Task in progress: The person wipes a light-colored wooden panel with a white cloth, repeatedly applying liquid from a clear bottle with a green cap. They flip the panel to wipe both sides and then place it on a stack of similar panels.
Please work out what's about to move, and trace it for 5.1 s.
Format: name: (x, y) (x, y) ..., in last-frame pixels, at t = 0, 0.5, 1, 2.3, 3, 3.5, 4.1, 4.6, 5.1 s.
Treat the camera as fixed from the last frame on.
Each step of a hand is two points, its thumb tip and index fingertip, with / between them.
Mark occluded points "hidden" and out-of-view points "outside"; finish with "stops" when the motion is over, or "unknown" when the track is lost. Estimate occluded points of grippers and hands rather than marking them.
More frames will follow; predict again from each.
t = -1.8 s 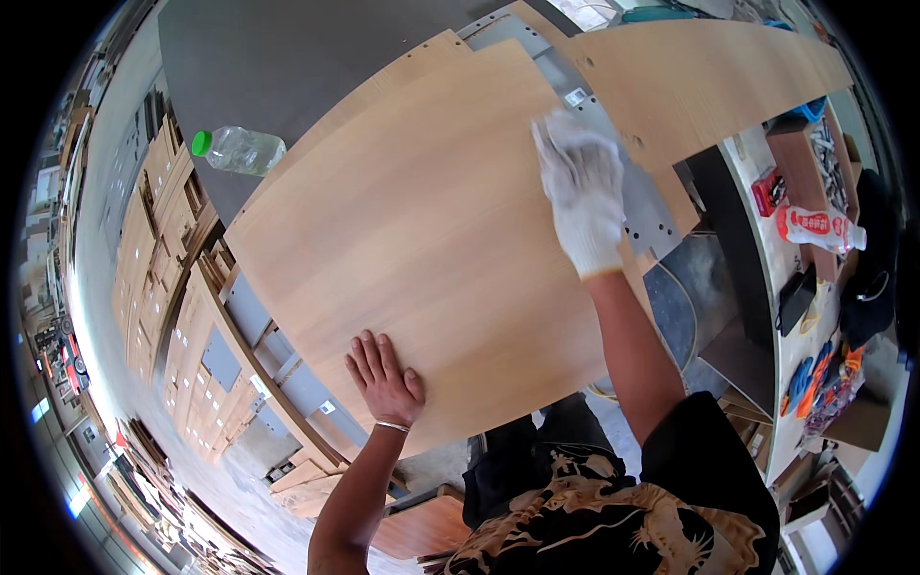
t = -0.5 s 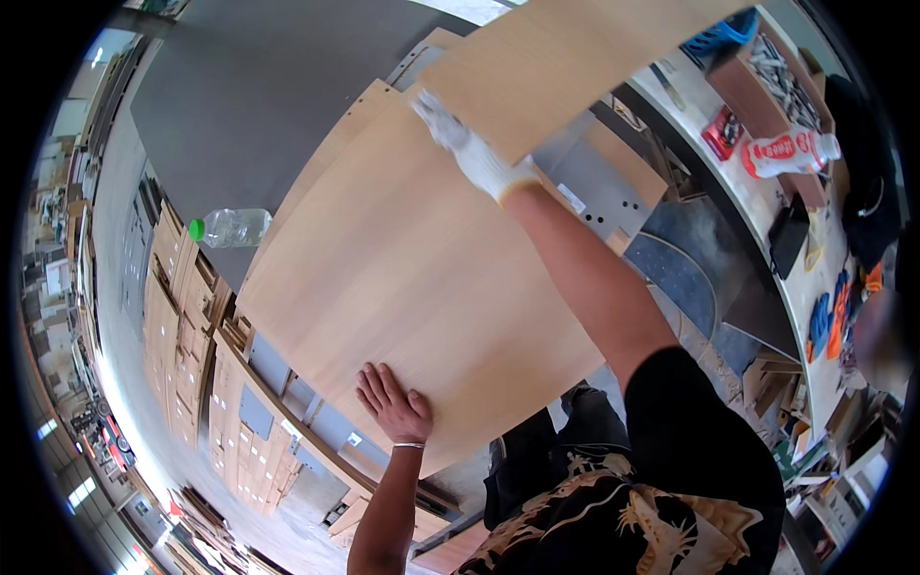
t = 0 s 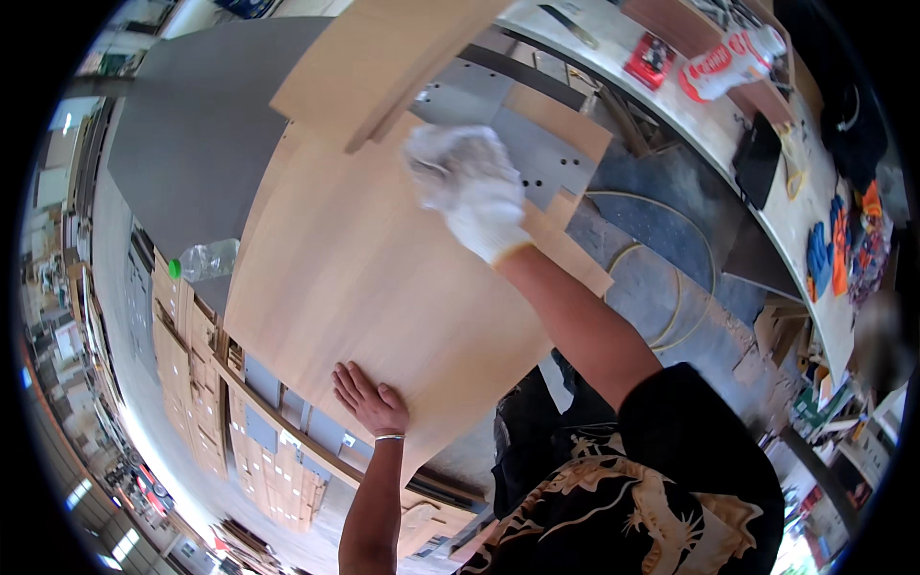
white cloth: (454, 158) (572, 268) (514, 199) (536, 250) (567, 284) (412, 202) (476, 161) (526, 335) (552, 326)
right hand: (447, 178)/(448, 151) (568, 299)/(565, 264) (510, 229)/(512, 199) (531, 276)/(533, 242) (566, 304)/(571, 270) (436, 217)/(423, 194) (484, 200)/(478, 178) (542, 347)/(539, 319) (555, 353)/(559, 317)

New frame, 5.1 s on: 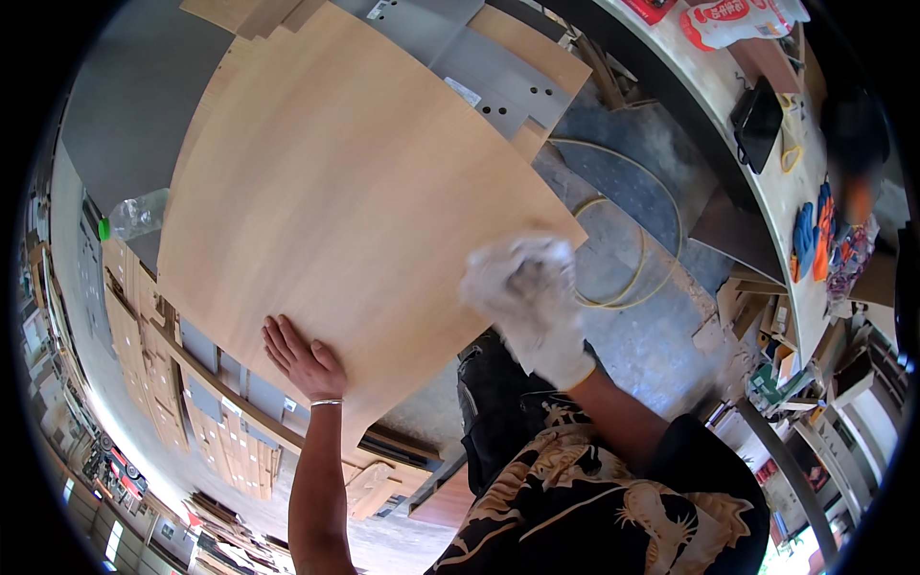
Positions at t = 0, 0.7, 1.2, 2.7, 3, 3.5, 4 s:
white cloth: (512, 276) (574, 234) (526, 279) (479, 350) (404, 411) (575, 262) (383, 432)
right hand: (514, 307)/(520, 265) (545, 285)/(554, 247) (511, 315)/(503, 288) (500, 373)/(466, 355) (431, 416)/(397, 407) (576, 294)/(554, 279) (400, 437)/(371, 425)

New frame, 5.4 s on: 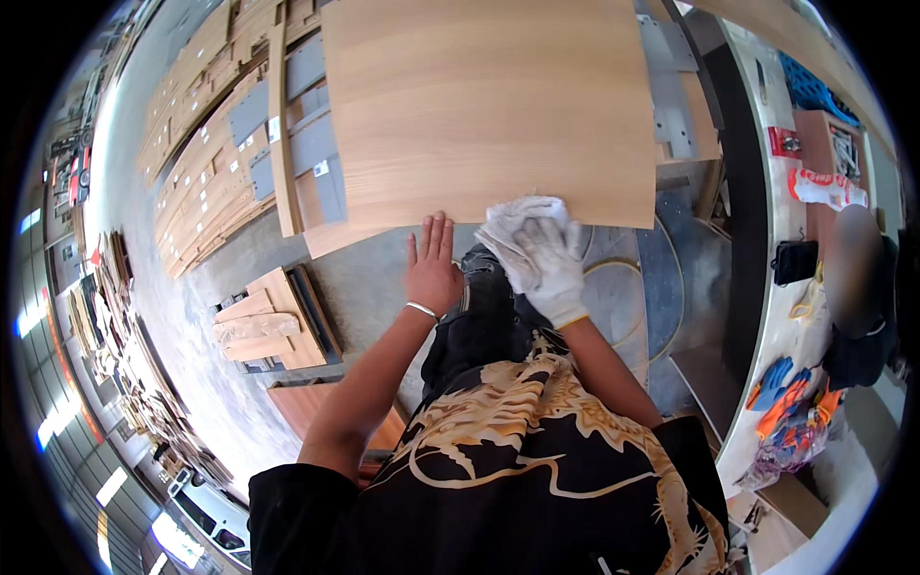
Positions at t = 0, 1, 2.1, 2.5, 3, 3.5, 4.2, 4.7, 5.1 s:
white cloth: (520, 234) (506, 213) (481, 79) (464, 21) (468, 84) (529, 247) (541, 221) (506, 226) (533, 222)
left hand: (449, 268)/(445, 221) (387, 219)/(396, 198) outside outside outside (422, 60)/(429, 30) (426, 106)/(430, 70) unknown
right hand: (522, 260)/(525, 231) (492, 240)/(485, 214) (501, 82)/(509, 69) (485, 20)/(481, 10) (492, 91)/(505, 74) (506, 277)/(522, 264) (526, 230)/(541, 210) (513, 229)/(521, 224) (527, 225)/(539, 214)

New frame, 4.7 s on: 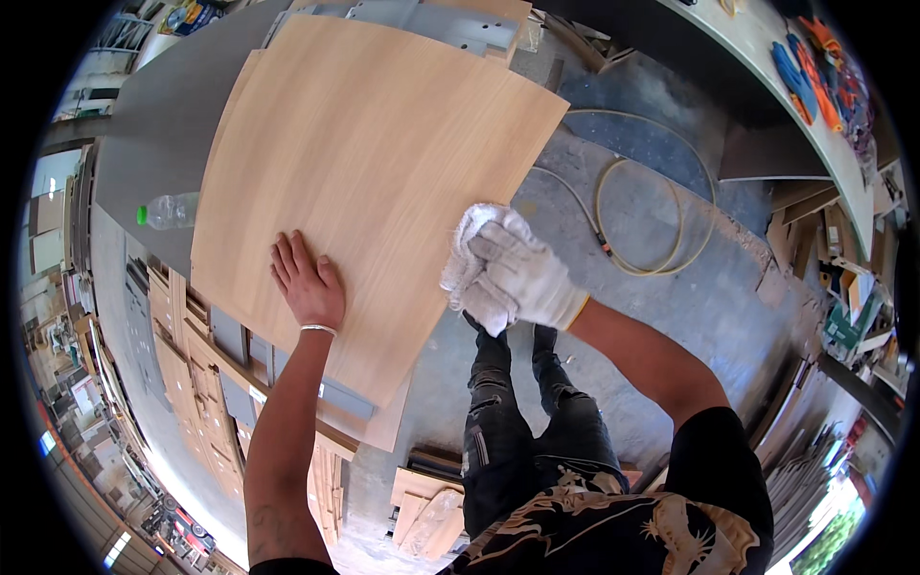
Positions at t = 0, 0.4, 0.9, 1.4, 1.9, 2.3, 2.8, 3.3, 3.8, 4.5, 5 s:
white cloth: (482, 263) (498, 233) (554, 121) (544, 144) (451, 325) (485, 248) (463, 302) (451, 343) (499, 371) (510, 147) (315, 17)
right hand: (489, 260)/(491, 247) (496, 241)/(494, 222) (555, 153)/(550, 135) (554, 164)/(553, 150) (467, 340)/(454, 330) (475, 275)/(469, 259) (449, 338)/(450, 322) (438, 361)/(433, 332) (514, 385)/(498, 369) (498, 189)/(490, 151) (314, 23)/(322, 6)

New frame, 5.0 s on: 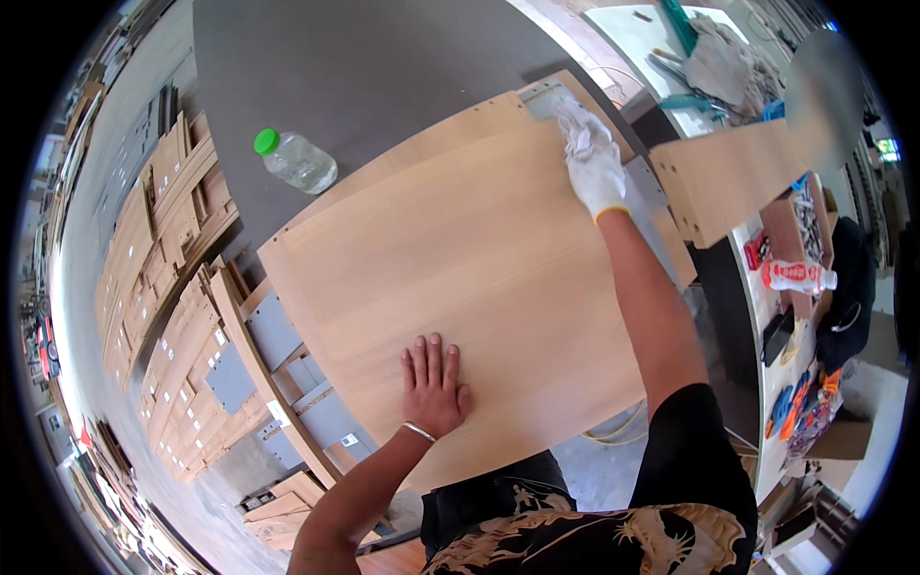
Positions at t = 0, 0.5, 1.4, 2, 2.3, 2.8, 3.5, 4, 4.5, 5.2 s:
white cloth: (578, 129) (336, 297) (478, 129) (278, 240) (267, 249) (291, 257) (281, 278) (292, 260) (304, 239) (318, 266)
left hand: (463, 387)/(451, 346) (466, 387)/(454, 349) (476, 380)/(461, 339) stops
right hand: (576, 140)/(588, 123) (345, 317)/(326, 293) (477, 143)/(463, 120) (285, 270)/(284, 262) (269, 262)/(262, 256) (293, 266)/(280, 257) (297, 297)/(278, 287) (301, 274)/(291, 254) (313, 250)/(297, 230) (337, 274)/(317, 260)

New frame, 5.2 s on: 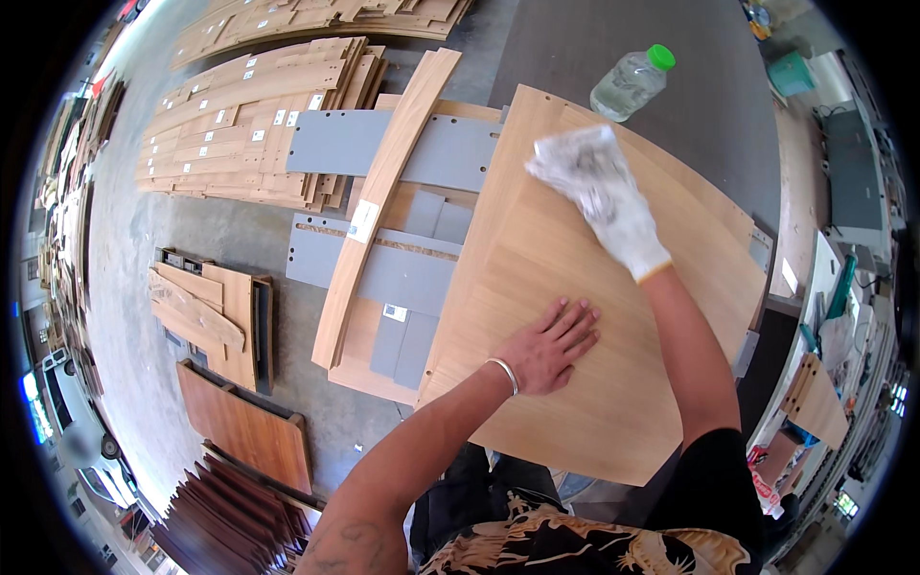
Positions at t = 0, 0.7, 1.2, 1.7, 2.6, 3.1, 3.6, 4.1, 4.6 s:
white cloth: (575, 164) (529, 193) (568, 191) (706, 199) (424, 417) (636, 463) (648, 459) (619, 420) (531, 259)
large light wooden panel: (586, 290) (586, 290) (586, 290) (586, 290) (586, 290) (592, 299) (589, 309) (556, 383) (574, 389)
left hand: (573, 368)/(599, 329) (569, 370)/(594, 330) (560, 368)/(588, 329) (564, 368)/(592, 329) (563, 478)/(572, 460) (514, 442)/(545, 424) (523, 418)/(561, 407) (487, 473)/(510, 457) (486, 486)/(508, 471)
right hand: (587, 189)/(577, 159) (537, 200)/(531, 173) (580, 208)/(577, 178) (700, 214)/(704, 190) (449, 429)/(428, 414) (626, 477)/(629, 463) (648, 469)/(651, 457) (600, 438)/(609, 418) (518, 290)/(523, 253)

